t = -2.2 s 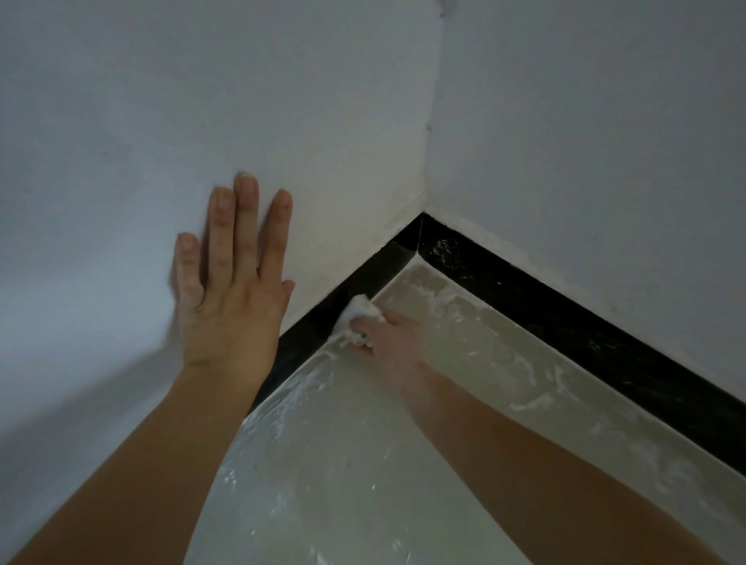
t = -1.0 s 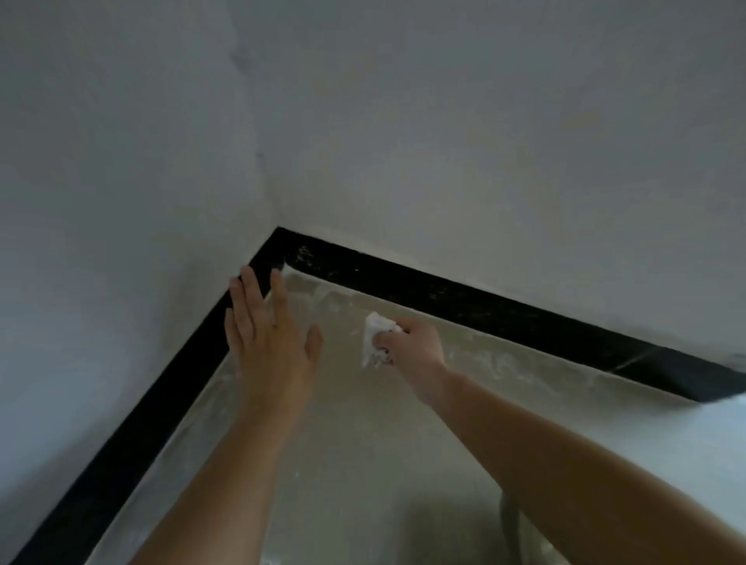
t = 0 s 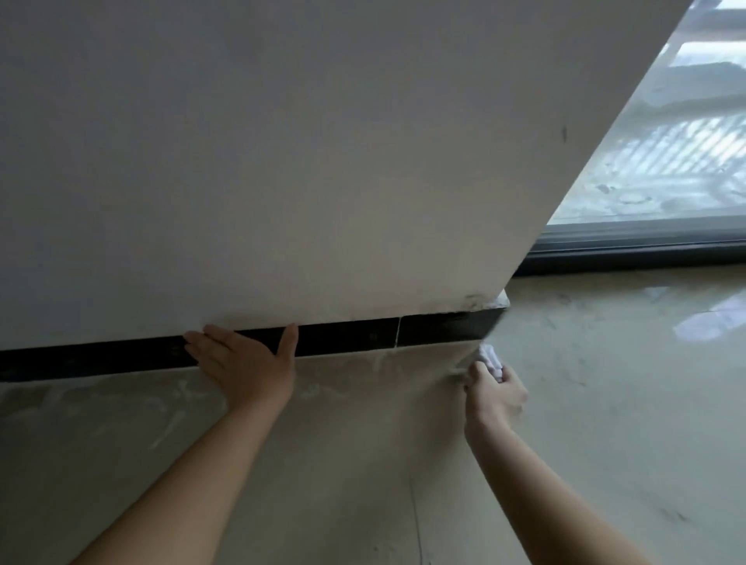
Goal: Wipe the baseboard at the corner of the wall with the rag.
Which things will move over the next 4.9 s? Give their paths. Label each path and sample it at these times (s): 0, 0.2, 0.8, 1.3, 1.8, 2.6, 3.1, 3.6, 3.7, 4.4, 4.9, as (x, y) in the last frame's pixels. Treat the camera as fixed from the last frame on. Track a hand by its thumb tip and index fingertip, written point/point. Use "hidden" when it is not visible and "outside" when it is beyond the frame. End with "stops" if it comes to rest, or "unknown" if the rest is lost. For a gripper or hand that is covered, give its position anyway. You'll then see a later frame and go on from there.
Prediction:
white rag: (490, 361) (496, 348) (435, 343) (449, 332) (428, 352) (342, 348) (355, 347) (240, 357) (249, 362) (279, 356) (226, 373)
left hand: (286, 323)/(201, 329) (275, 319)/(184, 317) (279, 318)/(199, 327) (274, 316)/(190, 323) (275, 317)/(190, 322) (252, 339)/(200, 320) (121, 338)/(35, 342) (122, 330)/(46, 337) (123, 334)/(43, 337) (92, 361)/(46, 330) (86, 370)/(47, 331)
right hand: (477, 369)/(473, 371) (486, 356)/(485, 346) (423, 352)/(419, 348) (437, 340)/(449, 318) (423, 360)/(426, 358) (335, 352)/(341, 347) (351, 349)/(356, 344) (237, 360)/(238, 361) (246, 360)/(246, 364) (276, 354)/(281, 351) (220, 377)/(219, 370)

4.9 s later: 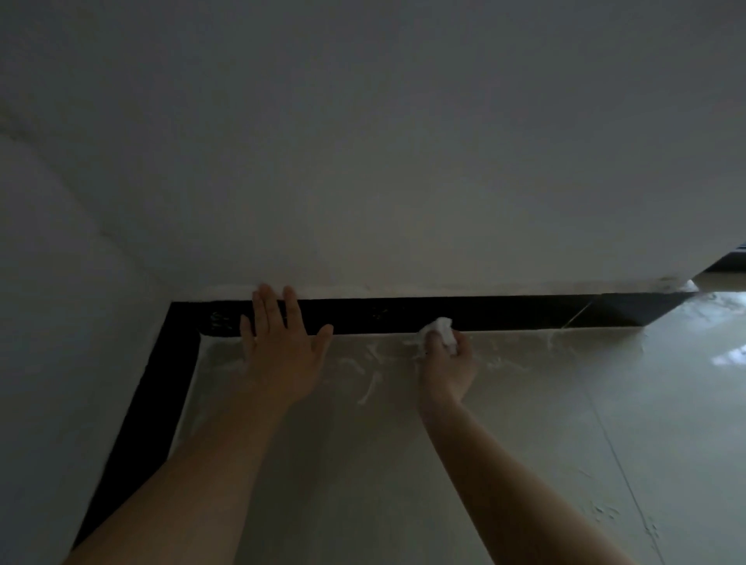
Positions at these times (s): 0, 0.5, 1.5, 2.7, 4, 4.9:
white rag: (438, 333) (366, 331) (381, 328) (293, 333) (243, 331) (207, 331)
left hand: (326, 320)/(283, 283) (320, 319)/(283, 281) (205, 399)/(157, 363) (203, 392)/(140, 352) (195, 407)/(156, 373) (204, 399)/(145, 349)
right hand: (432, 337)/(432, 330) (369, 329)/(366, 333) (382, 326)/(383, 325) (291, 334)/(290, 336) (251, 332)/(252, 352) (211, 325)/(214, 332)

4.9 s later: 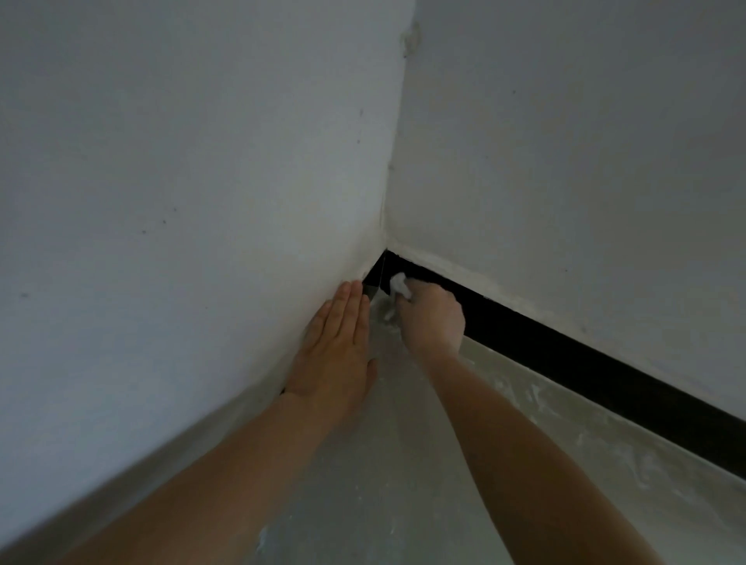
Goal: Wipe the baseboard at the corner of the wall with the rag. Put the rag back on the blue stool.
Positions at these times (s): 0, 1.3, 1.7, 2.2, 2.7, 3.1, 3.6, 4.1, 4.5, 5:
white rag: (399, 290) (400, 303) (391, 300) (385, 338) (421, 388) (529, 428) hidden hidden hidden hidden
left hand: (381, 352)/(364, 283) (389, 347)/(368, 282) (367, 380)/(352, 301) (367, 366)/(348, 314) (375, 361)/(369, 296) (452, 385)/(448, 303) unknown
right hand: (406, 287)/(403, 294) (412, 306)/(405, 313) (395, 295)/(391, 315) (392, 320)/(400, 336) (419, 370)/(434, 386) (528, 416)/(532, 432) unknown

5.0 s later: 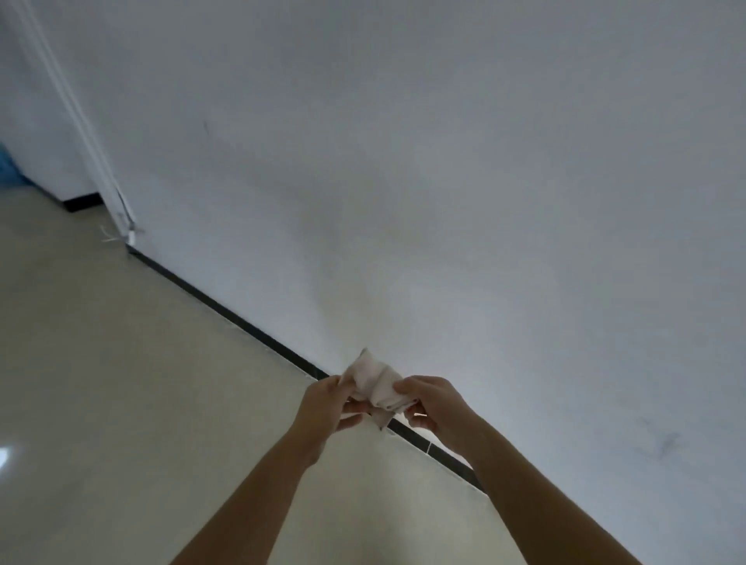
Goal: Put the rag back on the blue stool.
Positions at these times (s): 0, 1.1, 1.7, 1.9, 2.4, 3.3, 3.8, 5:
white rag: (375, 386) (60, 202) outside outside outside outside outside outside
left hand: (361, 372)/(369, 392) (26, 203)/(21, 203) outside outside outside outside outside outside
right hand: (397, 391)/(396, 399) (62, 185)/(66, 194) outside outside outside outside outside outside

